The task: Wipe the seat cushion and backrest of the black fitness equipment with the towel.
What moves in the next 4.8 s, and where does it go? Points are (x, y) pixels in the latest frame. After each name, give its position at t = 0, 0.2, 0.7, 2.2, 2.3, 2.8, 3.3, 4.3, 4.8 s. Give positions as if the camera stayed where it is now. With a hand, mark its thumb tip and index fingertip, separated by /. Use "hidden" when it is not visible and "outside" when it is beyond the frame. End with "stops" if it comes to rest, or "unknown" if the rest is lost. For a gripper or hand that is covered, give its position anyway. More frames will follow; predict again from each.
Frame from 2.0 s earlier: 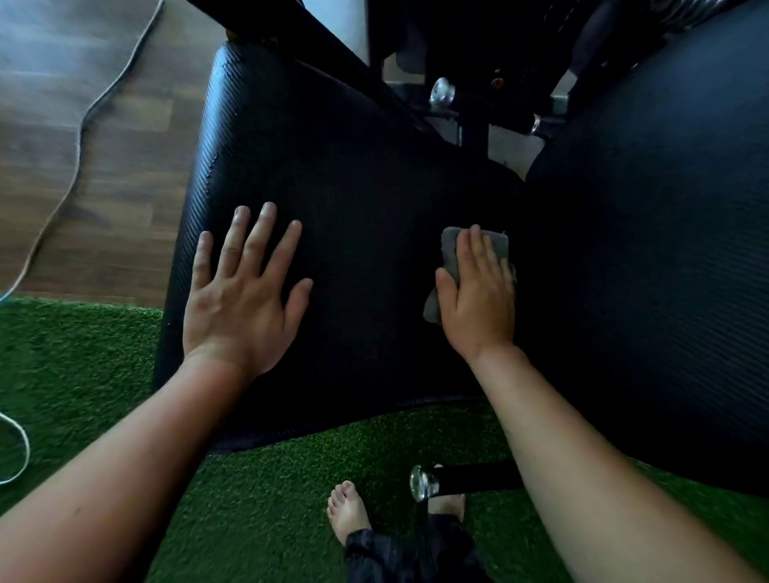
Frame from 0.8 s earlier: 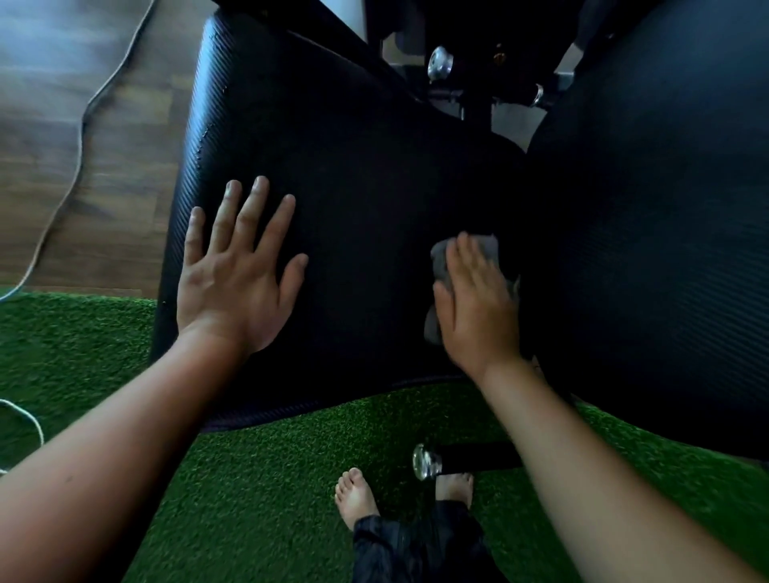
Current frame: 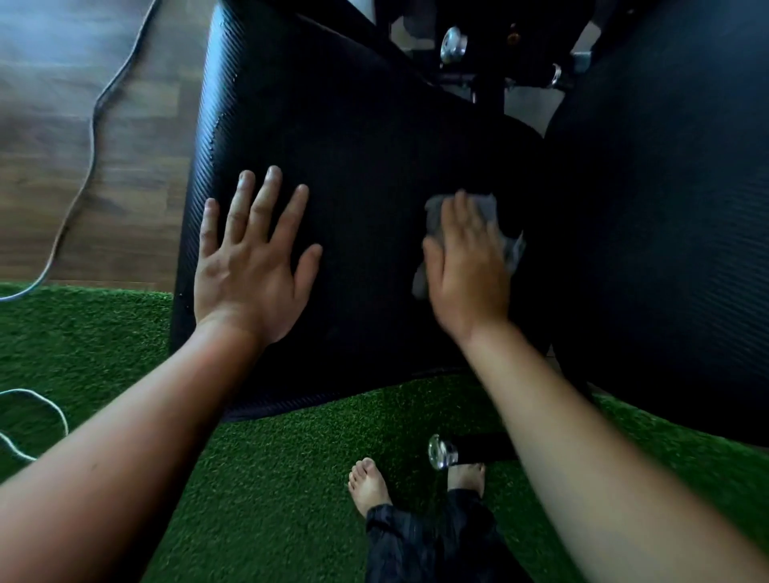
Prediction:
gray towel: (464, 244) (433, 299) (398, 317) (261, 39) (268, 66) (291, 76) (312, 83) (253, 119) (259, 148)
left hand: (311, 246)/(290, 187) (311, 247)/(290, 188) (311, 245)/(291, 186) (308, 245)/(289, 186) (308, 245)/(290, 186) (307, 243)/(288, 186) (308, 245)/(289, 189) (250, 310)/(195, 266) (244, 310)/(199, 269)
right hand: (432, 235)/(453, 200) (395, 301)/(410, 258) (357, 329)/(370, 279) (211, 56)/(202, 7) (232, 94)/(217, 38) (261, 105)/(250, 58) (273, 107)/(263, 54) (215, 158)/(199, 127) (216, 183)/(201, 147)

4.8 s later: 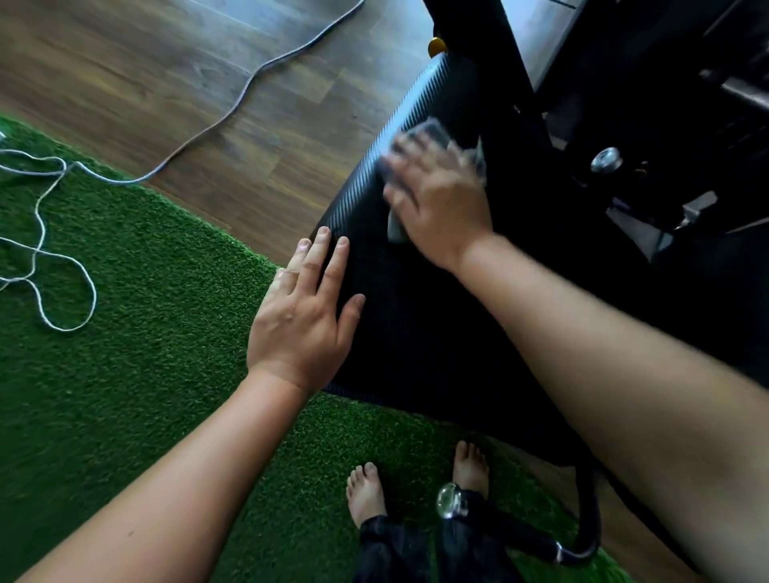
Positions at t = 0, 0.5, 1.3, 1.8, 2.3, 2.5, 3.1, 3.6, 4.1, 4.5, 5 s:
gray towel: (431, 173) (416, 173) (465, 336) (499, 369) (502, 358) (551, 337) (567, 317) (598, 243) (605, 250) (549, 203) (480, 159)
right hand: (387, 184)/(385, 151) (366, 173)/(367, 147) (436, 334)/(449, 291) (470, 358)/(491, 321) (477, 351)/(496, 313) (535, 324)/(565, 300) (558, 307)/(593, 288) (599, 230)/(621, 218) (618, 229)/(624, 234) (533, 189)/(554, 167) (456, 146)/(479, 116)

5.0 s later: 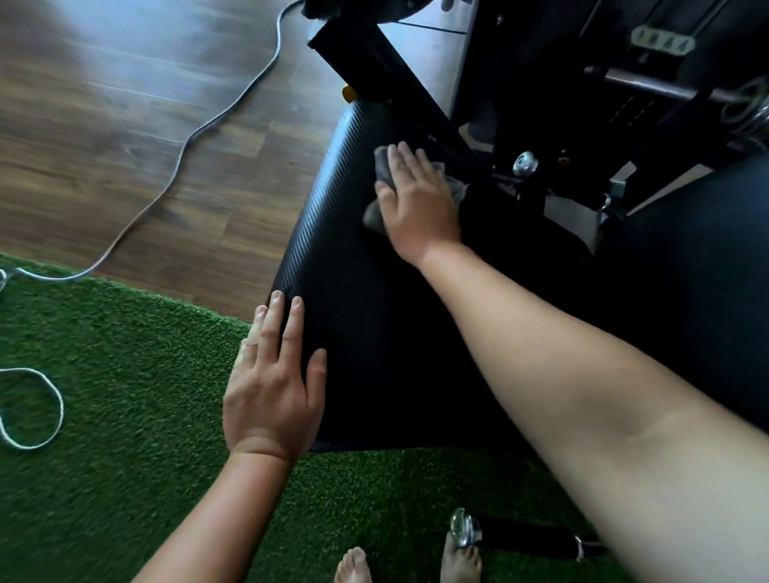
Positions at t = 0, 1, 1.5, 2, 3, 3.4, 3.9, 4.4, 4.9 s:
gray towel: (410, 190) (525, 341) (534, 351) (546, 226) (446, 312) (386, 274) (332, 237) (331, 146) (323, 191)
right hand: (385, 185)/(399, 152) (508, 334)/(526, 305) (517, 346)/(537, 315) (542, 215)/(562, 203) (420, 315)/(425, 272) (355, 290)/(356, 246) (298, 255)/(308, 224) (297, 176)/(307, 170) (298, 219)/(296, 206)

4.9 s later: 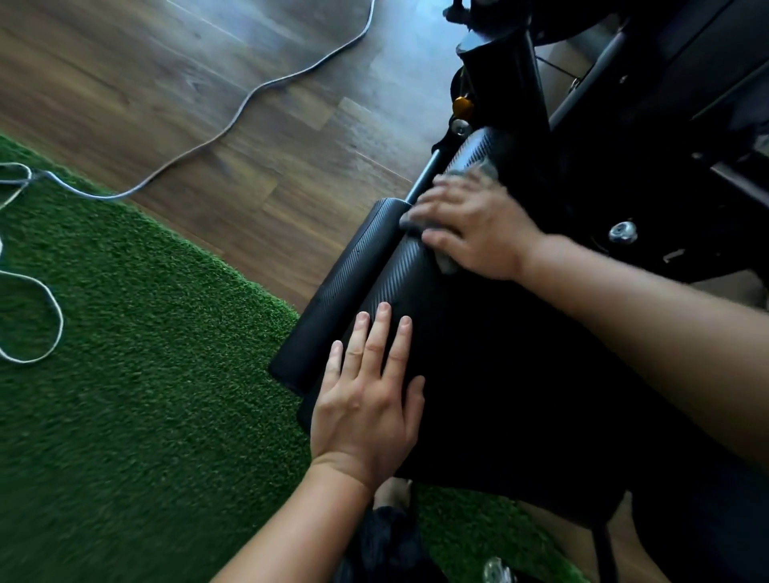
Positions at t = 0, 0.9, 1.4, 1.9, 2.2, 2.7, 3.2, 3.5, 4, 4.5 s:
gray towel: (454, 214) (470, 190) (422, 261) (388, 322) (403, 297) (367, 362) (365, 393) (419, 289) (430, 249) (428, 249)
left hand: (414, 376)/(397, 322) (341, 349)/(359, 309) (328, 359)/(350, 321) (308, 377)/(333, 339) (306, 390)/(332, 345) stops
right hand: (424, 236)/(414, 218) (423, 192)/(455, 159) (371, 264)/(408, 219) (339, 331)/(384, 280) (357, 299)/(404, 256) (323, 365)/(369, 317) (328, 390)/(385, 351) (382, 284)/(426, 248) (393, 249)/(421, 218) (393, 244)/(433, 212)

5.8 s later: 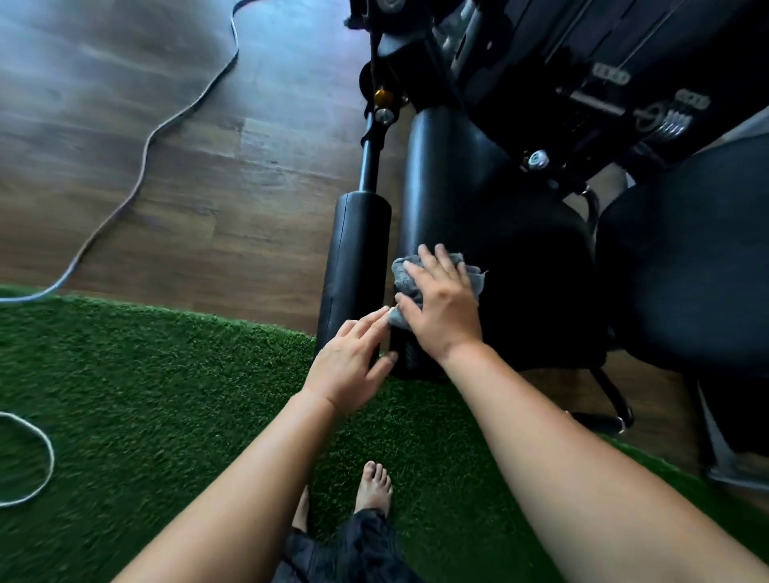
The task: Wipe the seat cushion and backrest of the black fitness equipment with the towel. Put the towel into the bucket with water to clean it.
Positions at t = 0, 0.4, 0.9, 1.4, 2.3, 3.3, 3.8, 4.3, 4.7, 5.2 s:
gray towel: (433, 285) (434, 281) (422, 248) (154, 217) outside outside outside outside outside outside
left hand: (394, 354)/(392, 310) (397, 340)/(385, 287) (323, 324)/(299, 262) (8, 331)/outside outside outside outside outside outside outside
right hand: (400, 299)/(408, 267) (428, 289)/(434, 253) (416, 258)/(416, 214) (120, 232)/(125, 172) outside outside outside outside outside outside

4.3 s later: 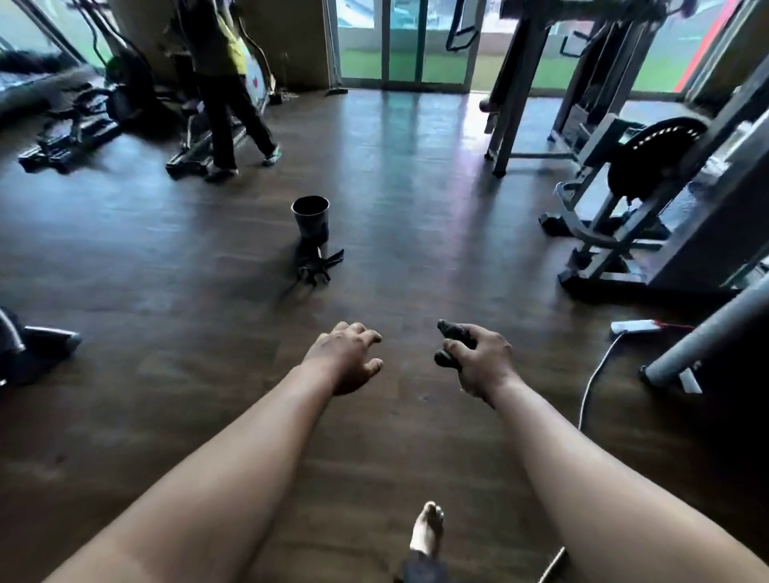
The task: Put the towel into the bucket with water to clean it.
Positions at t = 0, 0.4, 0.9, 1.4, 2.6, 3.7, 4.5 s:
gray towel: (454, 343) (432, 208) (415, 135) (404, 91) (397, 40) (449, 26) (514, 23)
left hand: (382, 360)/(380, 336) (387, 216)/(385, 207) (379, 140)/(379, 137) (378, 97)/(377, 96) (380, 44)/(381, 44) (438, 27)/(440, 27) (505, 23)/(508, 24)
right hand: (445, 344)/(444, 330) (426, 208)/(427, 205) (408, 134)/(411, 134) (399, 88)/(401, 90) (394, 39)/(395, 41) (447, 22)/(449, 25) (514, 21)/(516, 22)

